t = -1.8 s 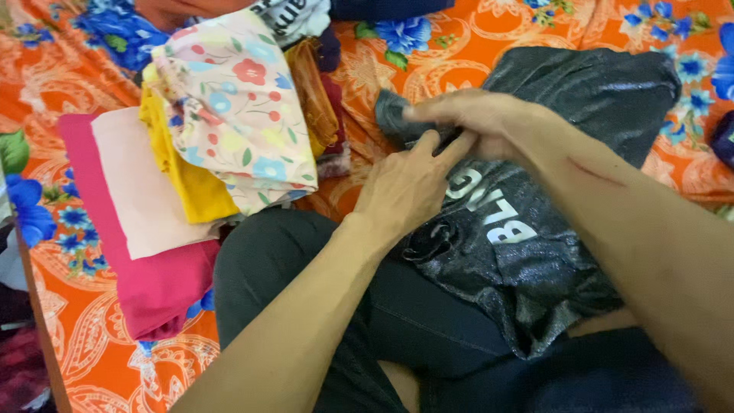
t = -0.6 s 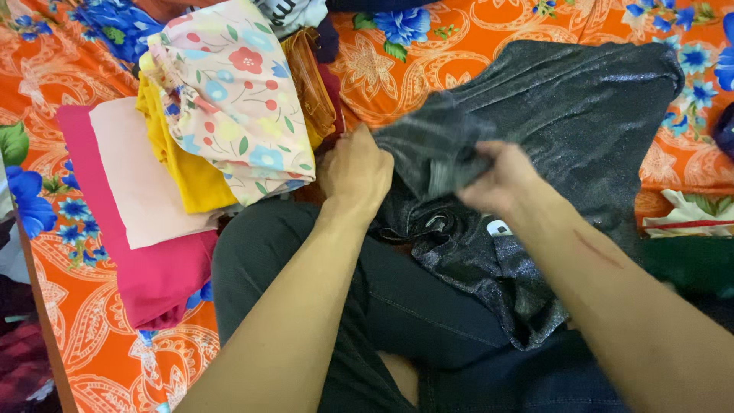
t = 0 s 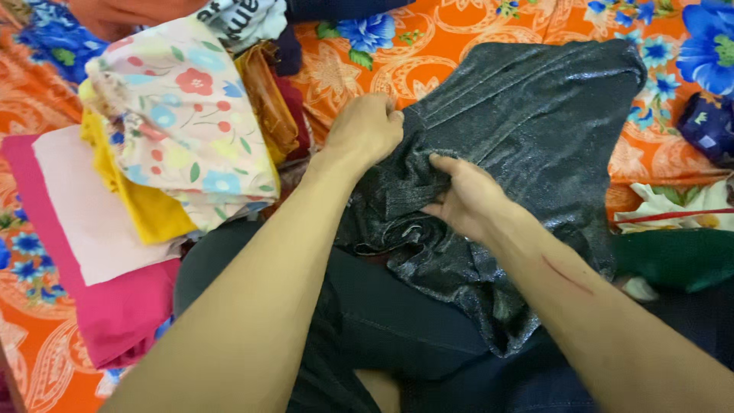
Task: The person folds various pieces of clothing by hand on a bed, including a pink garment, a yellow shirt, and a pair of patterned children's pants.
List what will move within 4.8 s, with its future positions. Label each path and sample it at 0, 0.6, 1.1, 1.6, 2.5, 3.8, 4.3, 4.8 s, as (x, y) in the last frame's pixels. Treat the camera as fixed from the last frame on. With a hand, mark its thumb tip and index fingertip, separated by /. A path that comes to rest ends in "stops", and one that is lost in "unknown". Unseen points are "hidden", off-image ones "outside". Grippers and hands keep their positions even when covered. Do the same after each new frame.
dark gray shimmery T-shirt: (495, 178) (492, 175) (487, 176) (487, 175) (496, 179) (501, 183) (499, 180) (464, 163)
left hand: (400, 125)/(395, 126) (379, 113)/(382, 113) (390, 113)/(389, 110) (370, 124)/(363, 97) (579, 379)/(537, 333) (564, 320)/(542, 333) (568, 322)/(545, 333) (441, 232)/(435, 242)
right hand: (426, 153)/(432, 159) (437, 170)/(445, 164) (430, 168)/(443, 159) (436, 168)/(455, 158) (557, 248)/(587, 246) (584, 220)/(574, 229) (540, 249)/(546, 269) (531, 136)/(533, 146)

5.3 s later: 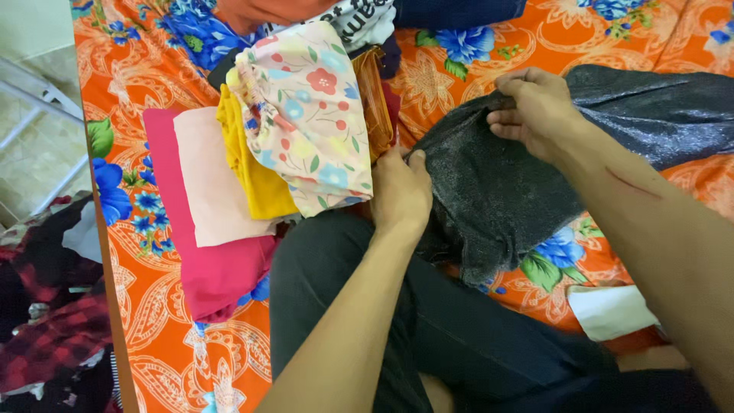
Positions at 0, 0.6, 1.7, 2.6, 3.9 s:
dark gray shimmery T-shirt: (528, 161) (542, 151) (564, 162) (560, 153) (532, 198)
left hand: (418, 156)/(415, 160) (431, 171)/(392, 149) (406, 177)/(393, 162) (525, 225)/(541, 208) (607, 239)/(617, 234)
right hand: (504, 86)/(500, 89) (548, 154)/(540, 155) (548, 232)/(537, 257) outside (601, 197)/(621, 147)

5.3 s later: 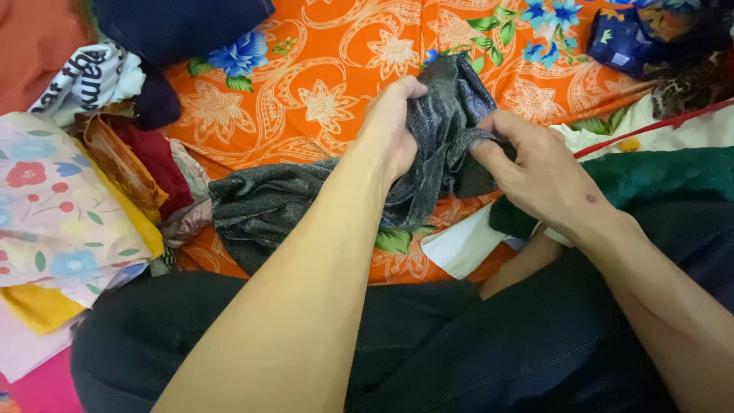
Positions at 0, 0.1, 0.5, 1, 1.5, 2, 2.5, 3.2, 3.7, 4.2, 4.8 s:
dark gray shimmery T-shirt: (396, 178) (397, 181) (331, 191) (355, 192) (335, 191) (350, 200) (349, 194) (350, 204) (342, 199) (364, 184) (359, 181)
left hand: (424, 93)/(421, 93) (411, 85)/(409, 87) (450, 119)/(459, 130) (454, 120)/(466, 104) (421, 142)/(433, 128) (457, 136)/(463, 119) (445, 163)/(423, 162) (459, 143)/(453, 147) (450, 128)/(447, 135) (344, 84)/(314, 96) (333, 70)/(333, 78)
right hand: (480, 148)/(483, 161) (481, 145)/(502, 166) (490, 148)/(482, 160) (518, 136)/(494, 134) (473, 147)/(470, 146) (480, 134)/(467, 135) (490, 119)/(481, 130) (481, 130)/(472, 134) (469, 134)/(469, 142) (475, 196)/(467, 181) (441, 200)/(442, 162)

